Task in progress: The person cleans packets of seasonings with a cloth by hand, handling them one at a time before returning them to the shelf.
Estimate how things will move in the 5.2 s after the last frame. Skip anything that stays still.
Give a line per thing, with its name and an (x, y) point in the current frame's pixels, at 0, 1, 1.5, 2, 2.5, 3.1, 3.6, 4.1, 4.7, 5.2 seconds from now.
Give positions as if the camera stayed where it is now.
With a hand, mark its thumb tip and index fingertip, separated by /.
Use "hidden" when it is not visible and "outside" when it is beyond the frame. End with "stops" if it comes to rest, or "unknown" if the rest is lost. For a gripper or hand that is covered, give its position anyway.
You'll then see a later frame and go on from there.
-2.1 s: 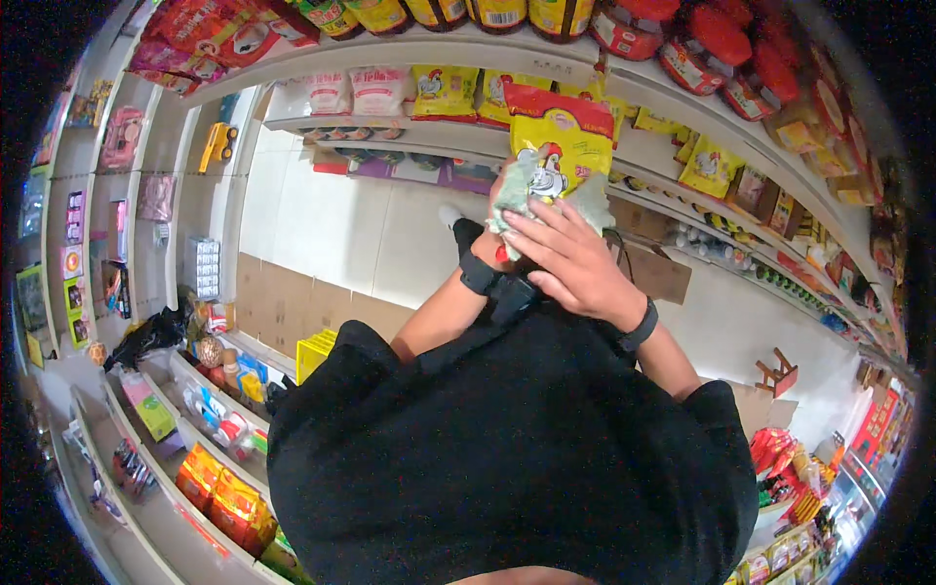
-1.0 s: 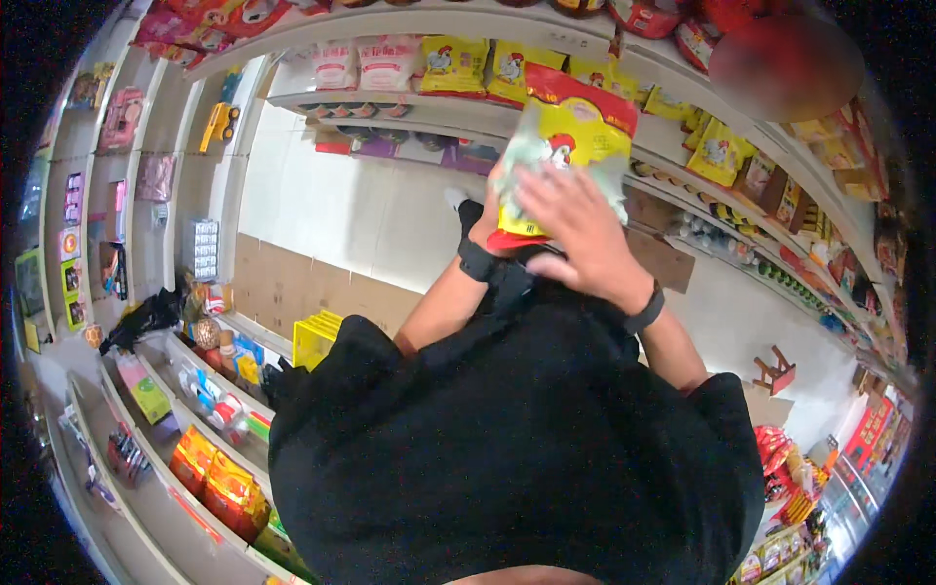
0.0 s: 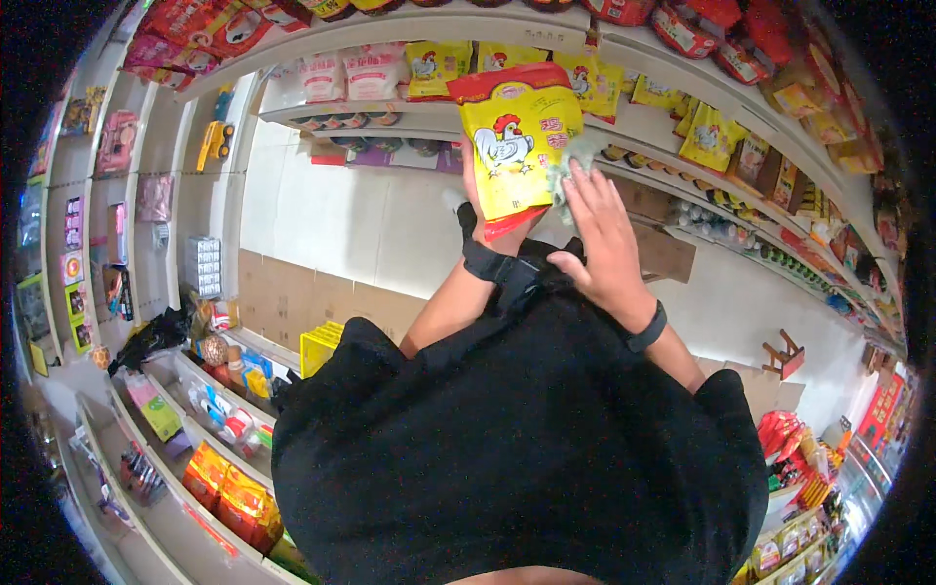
yellow and red chicken bouillon packet: (516, 145) (528, 150) (528, 149) (534, 144) (508, 146) (490, 143) (481, 148) (494, 153) (494, 165) (487, 156)
pale green cleaning cloth: (575, 168) (560, 96) (539, 131) (536, 141) (535, 172) (514, 176) (501, 145) (547, 139) (540, 144) (519, 92)
left hand: (457, 138)/(508, 107) (469, 145)/(525, 122) (472, 152)/(513, 131) (472, 144)/(524, 123) (453, 143)/(496, 116) (431, 145)/(477, 113) (426, 156)/(469, 120) (437, 146)/(490, 116) (434, 164)/(491, 133) (440, 155)/(488, 123)
right hand: (546, 258)/(566, 186) (523, 181)/(544, 111) (504, 231)/(507, 154) (495, 257)/(493, 171) (508, 281)/(509, 197) (499, 303)/(483, 214) (489, 257)/(487, 174) (523, 232)/(548, 156) (520, 209)/(539, 143) (504, 186)/(514, 118)

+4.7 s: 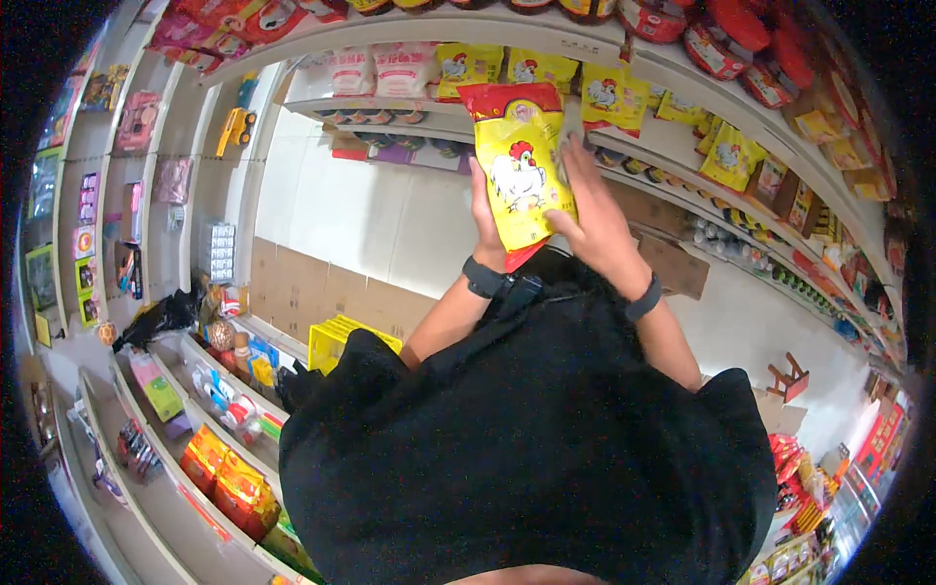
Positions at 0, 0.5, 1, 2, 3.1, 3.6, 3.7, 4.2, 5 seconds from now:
yellow and red chicken bouillon packet: (521, 168) (515, 158) (523, 153) (521, 143) (558, 164) (555, 155) (548, 152) (543, 145) (547, 153)
pale green cleaning cloth: (567, 151) (549, 98) (531, 164) (575, 148) (589, 111) (559, 151) (577, 114) (542, 128) (567, 143)
left hand: (462, 163)/(520, 136) (468, 154)/(518, 126) (456, 153)/(499, 126) (468, 130)/(516, 107) (500, 150)/(553, 133) (482, 145)/(530, 122) (485, 141)/(538, 119) (470, 143)/(516, 122) (513, 133)/(547, 118)
right hand: (544, 214)/(566, 149) (530, 189)/(544, 123) (501, 273)/(499, 190) (551, 230)/(573, 163) (537, 206)/(549, 135) (512, 255)/(519, 172) (527, 208)/(547, 134) (499, 239)/(505, 153) (552, 181)/(568, 140)

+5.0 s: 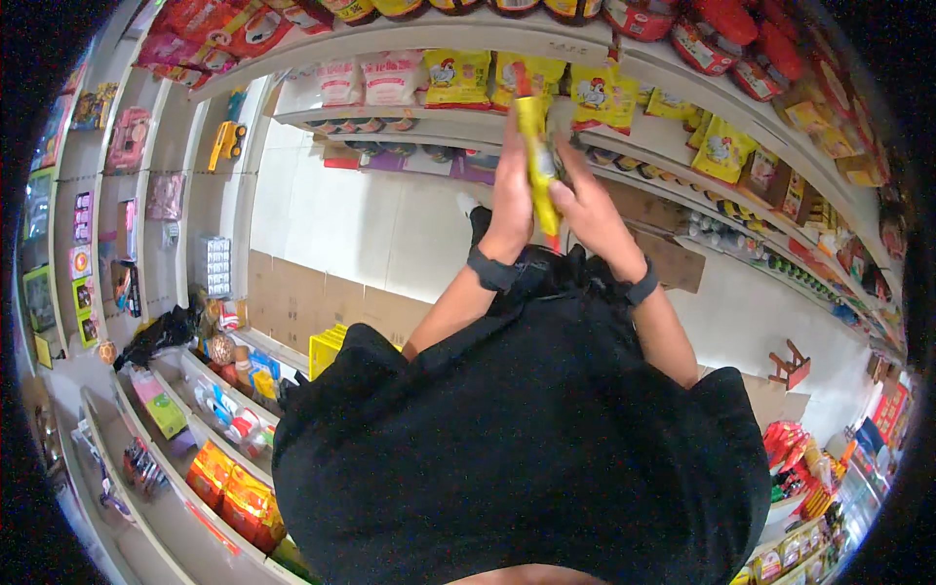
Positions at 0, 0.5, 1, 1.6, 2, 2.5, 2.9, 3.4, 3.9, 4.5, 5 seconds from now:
yellow and red chicken bouillon packet: (538, 158) (599, 174) (593, 174) (585, 164) (576, 150) (576, 147) (555, 151) (560, 148) (570, 145) (554, 134) (554, 140)
pale green cleaning cloth: (557, 146) hidden hidden (658, 208) (570, 181) (585, 177) (604, 196) (574, 170) (589, 134) (573, 154) (587, 193)
left hand: (504, 139)/(537, 122) (522, 137)/(535, 126) (531, 145)/(585, 147) (565, 179)/(578, 157) (522, 133)/(569, 132) (522, 135)/(565, 132) (499, 138)/(541, 124) (516, 140)/(556, 131) (529, 140)/(562, 131) (503, 141)/(541, 129) (507, 136)/(548, 121)
right hand: (545, 185)/(558, 144) (629, 181)/(613, 175) (631, 183)/(629, 172) (679, 203)/(691, 167) (570, 240)/(551, 200) (562, 242)/(547, 195) (586, 252)/(576, 216) (557, 221)/(550, 176) (573, 177)/(567, 129) (560, 222)/(542, 188) (587, 227)/(579, 192)

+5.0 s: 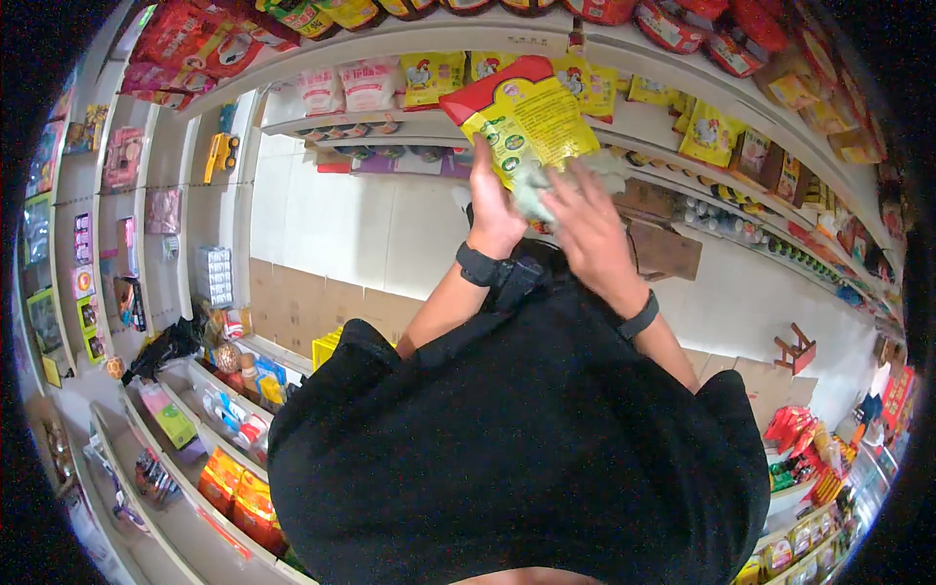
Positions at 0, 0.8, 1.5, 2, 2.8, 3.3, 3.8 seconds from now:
yellow and red chicken bouillon packet: (526, 135) (564, 163) (562, 162) (523, 148) (508, 143) (506, 153) (580, 146)
pale green cleaning cloth: (563, 186) (568, 139) (561, 135) (530, 200) (559, 167) (539, 189) hidden
left hand: (478, 135)/(520, 116) (534, 160)/(553, 145) (523, 155)/(555, 142) (469, 142)/(519, 128) (464, 142)/(501, 121) (476, 160)/(506, 142) (576, 161)/(583, 141)
right hand: (565, 220)/(554, 185) (575, 171)/(572, 131) (541, 183)/(535, 141) (538, 253)/(518, 212) (555, 205)/(556, 168) (545, 192)/(553, 165) (579, 175)/(580, 162)

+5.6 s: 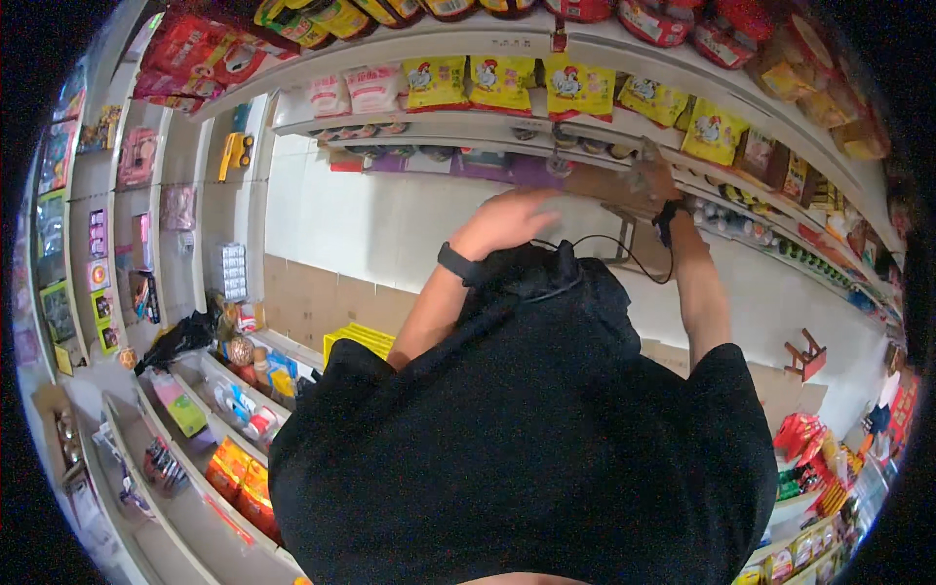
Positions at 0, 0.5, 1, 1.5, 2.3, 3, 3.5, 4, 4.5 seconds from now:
pale green cleaning cloth: (643, 171) (598, 247) (620, 256) (710, 293) (709, 319) (768, 319) (742, 321) (747, 302) (749, 288)
yellow and white dumpling seasoning packet: (756, 152) (756, 152) (756, 152) (756, 152) (756, 152) (756, 152) (769, 155) (777, 165) (785, 169)
left hand: (555, 220)/(553, 196) (585, 256)/(596, 217) (624, 250)/(625, 242) (715, 295)/(719, 276) (701, 310)/(730, 297) (758, 317)/(771, 291) (737, 319)/(749, 295) (741, 302)/(754, 282) (749, 286)/(751, 281)
right hand: (641, 162)/(649, 145) (609, 244)/(605, 225) (623, 264)/(631, 256) (708, 292)/(708, 291) (751, 176)/(750, 172) (720, 125)/(721, 119) (742, 129)/(734, 125) (742, 143)/(733, 139) (750, 163)/(743, 149)

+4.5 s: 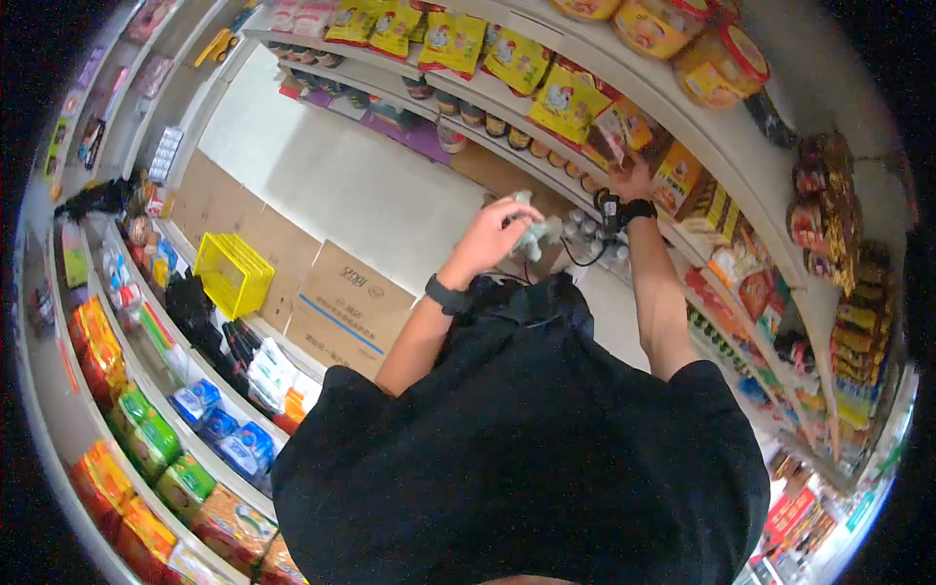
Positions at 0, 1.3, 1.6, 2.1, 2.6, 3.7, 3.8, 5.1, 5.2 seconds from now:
pale green cleaning cloth: (526, 228) (660, 223) (588, 211) (557, 264) (553, 263) (554, 291) (550, 292) (533, 261) (538, 261)
yellow and white dumpling seasoning packet: (620, 133) (536, 174) (542, 190) (551, 229) (538, 252) (524, 217) (524, 216) (504, 223) (504, 228)
left hand: (525, 223)/(533, 222) (534, 197)/(544, 190) (530, 190)/(568, 189) (512, 196)/(553, 190) (513, 201)/(553, 192) (487, 179)/(533, 163) (484, 179)/(530, 163) (457, 181)/(507, 165) (462, 183)/(511, 167)
right hand: (614, 159)/(613, 148) (688, 238)/(676, 212) (582, 236)/(583, 196) (548, 296)/(511, 255) (548, 297)/(515, 250) (562, 308)/(544, 268) (557, 307)/(537, 267) (544, 276)/(519, 254) (551, 276)/(526, 251)

